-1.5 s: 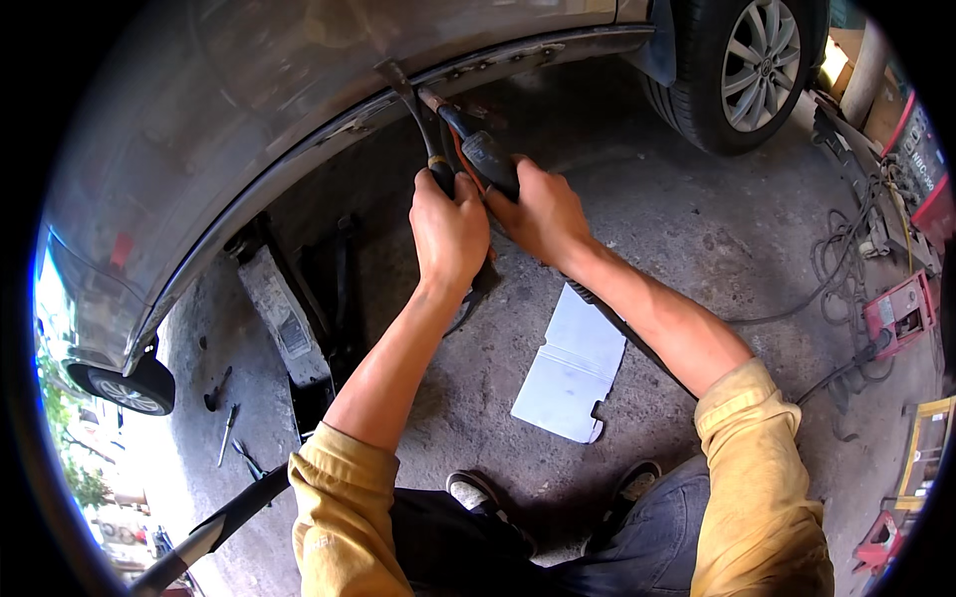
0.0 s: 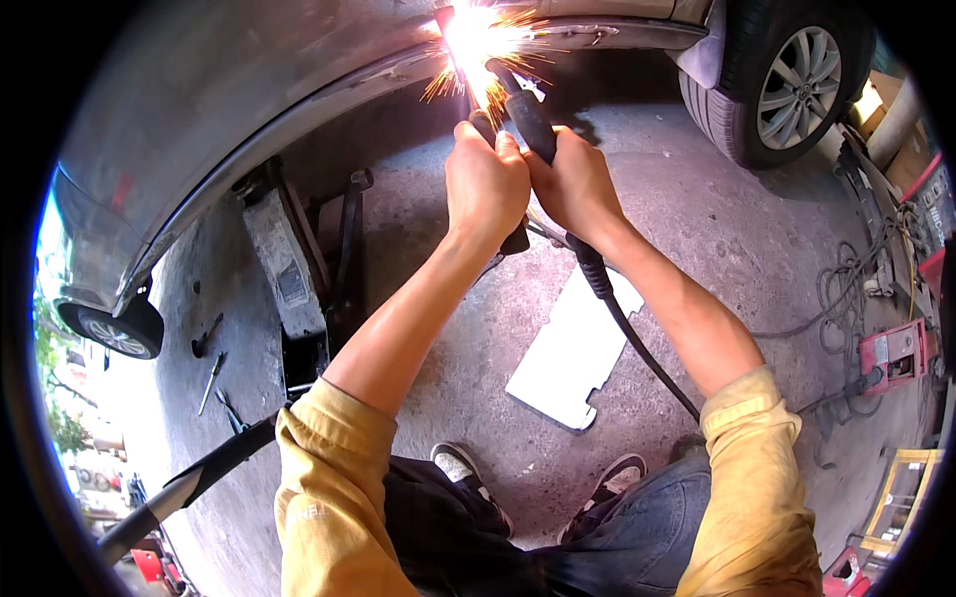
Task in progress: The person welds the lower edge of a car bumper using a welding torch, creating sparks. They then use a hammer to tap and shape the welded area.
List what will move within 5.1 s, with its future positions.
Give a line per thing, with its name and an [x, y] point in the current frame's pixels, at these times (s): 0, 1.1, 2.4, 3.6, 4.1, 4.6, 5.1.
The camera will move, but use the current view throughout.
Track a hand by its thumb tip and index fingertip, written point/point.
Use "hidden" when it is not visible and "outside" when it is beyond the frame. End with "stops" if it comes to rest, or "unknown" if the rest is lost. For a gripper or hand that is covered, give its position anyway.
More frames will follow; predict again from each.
right hand: [518, 154]/[545, 160] [519, 149]/[547, 156] [533, 167]/[548, 162] [513, 153]/[540, 158] [512, 152]/[539, 154] [514, 151]/[536, 149] [532, 161]/[553, 159]

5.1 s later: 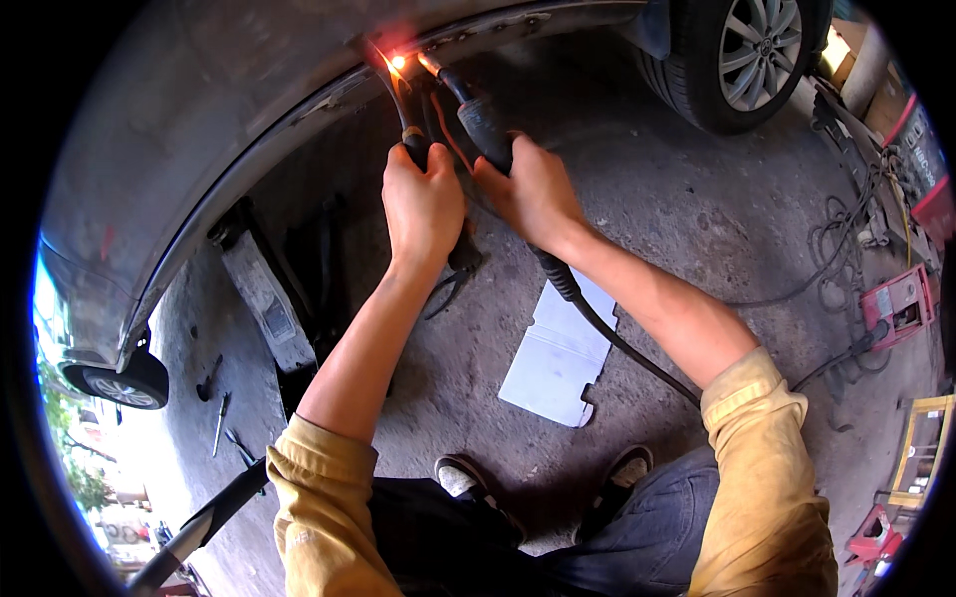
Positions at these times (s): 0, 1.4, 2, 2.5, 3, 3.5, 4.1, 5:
black welding torch with copper nozzle: [487, 131] [515, 142] [512, 148] [481, 176] [610, 161] [568, 155] [565, 101] [595, 116]
steel hammer with black grip: [412, 131] [414, 169] [386, 196] [437, 336] [433, 378] stops
white notched sheet: [560, 351] [560, 351] [560, 351] [560, 351] [560, 351] [560, 351] [590, 338] [558, 285]
left hand: [438, 143]/[437, 161] [444, 175]/[444, 193] [411, 204]/[411, 218] [444, 350]/[442, 358] [511, 364]/[492, 347] [553, 330]/[532, 316] [570, 333]/[558, 324] [536, 320]/[526, 319]
right hand: [476, 166]/[501, 159] [509, 158]/[529, 152] [503, 166]/[517, 158] [462, 182]/[456, 195] [593, 145]/[584, 157] [544, 154]/[538, 170] [532, 114]/[536, 132] [562, 120]/[569, 149]

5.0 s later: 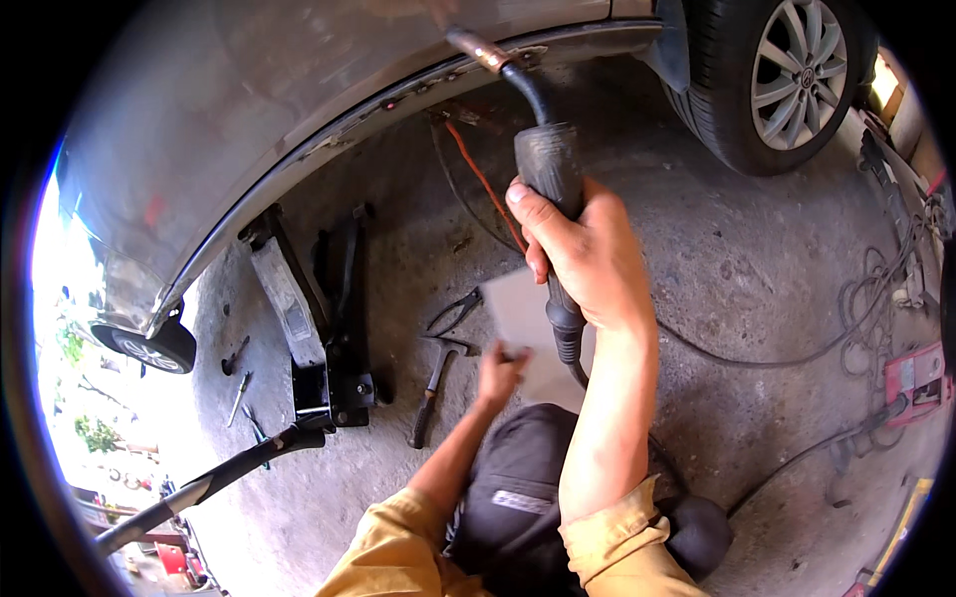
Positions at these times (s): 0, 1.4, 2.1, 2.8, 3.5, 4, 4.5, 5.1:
black welding torch with copper nozzle: [550, 173] [435, 215] [432, 205] [433, 203] stops
white notched sheet: [532, 331] [305, 184] [336, 185] [325, 183] [317, 182] [327, 187] [324, 183] [332, 185]
left hand: [525, 351]/[516, 348] [232, 187]/[238, 182] [269, 170]/[263, 165] [255, 172]/[252, 166] [248, 174]/[248, 170] [257, 173]/[258, 169] stops
right hand: [504, 184]/[521, 210] [407, 227]/[427, 244] [399, 218]/[430, 236] [403, 217]/[435, 238] [402, 217]/[432, 234] stops

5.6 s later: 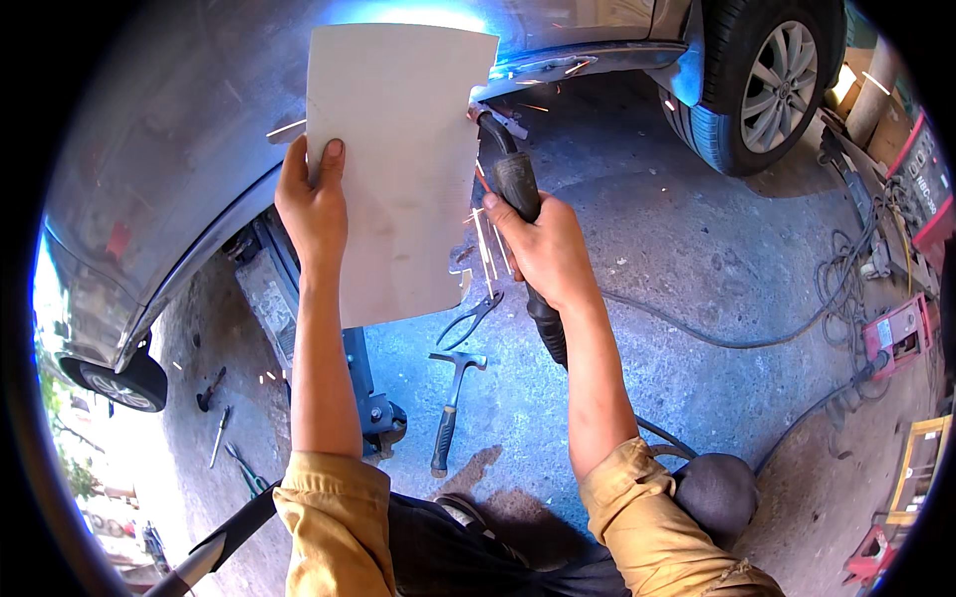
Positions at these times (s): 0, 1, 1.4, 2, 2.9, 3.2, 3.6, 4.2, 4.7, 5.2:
white notched sheet: [397, 172] [374, 173] [390, 177] [395, 173] [376, 176] [388, 177] [379, 175] [379, 175] [393, 177] [376, 176]
left hand: [336, 138]/[324, 133] [312, 141]/[303, 143] [326, 141]/[315, 135] [330, 139]/[321, 131] [309, 145]/[300, 140] [322, 143]/[313, 135] [311, 144]/[302, 137] [308, 145]/[300, 139] [324, 144]/[315, 135] [308, 145]/[301, 141]

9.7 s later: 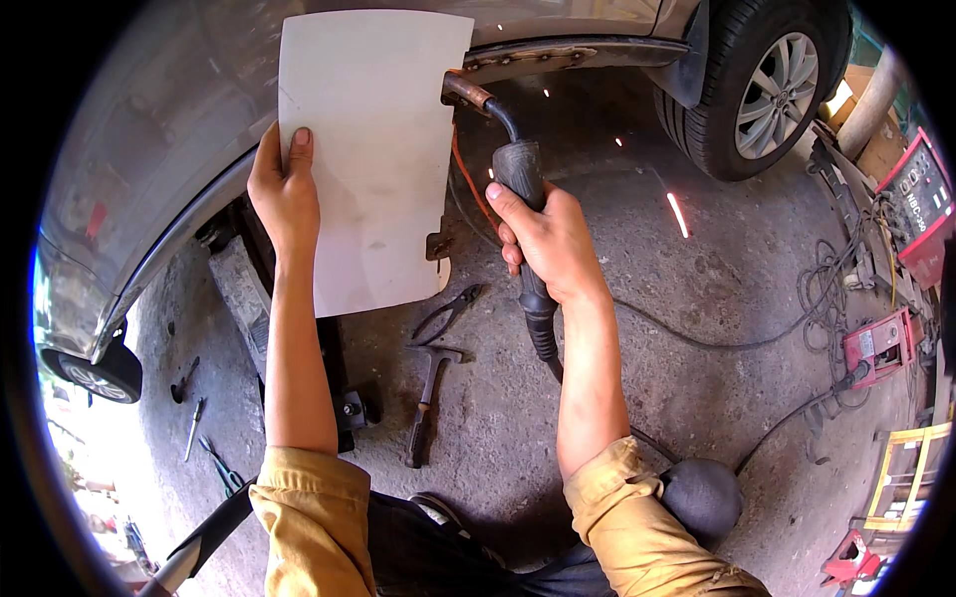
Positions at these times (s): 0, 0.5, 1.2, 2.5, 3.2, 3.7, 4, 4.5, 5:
white notched sheet: [370, 161] [368, 161] [367, 160] [371, 162] [369, 160] [390, 161] [392, 161] [366, 158] [358, 157]
left hand: [305, 125]/[295, 120] [298, 128]/[292, 121] [299, 128]/[292, 122] [304, 127]/[295, 121] [301, 129]/[293, 124] [323, 124]/[310, 117] [326, 124]/[310, 117] [299, 129]/[293, 124] [291, 134]/[284, 130]

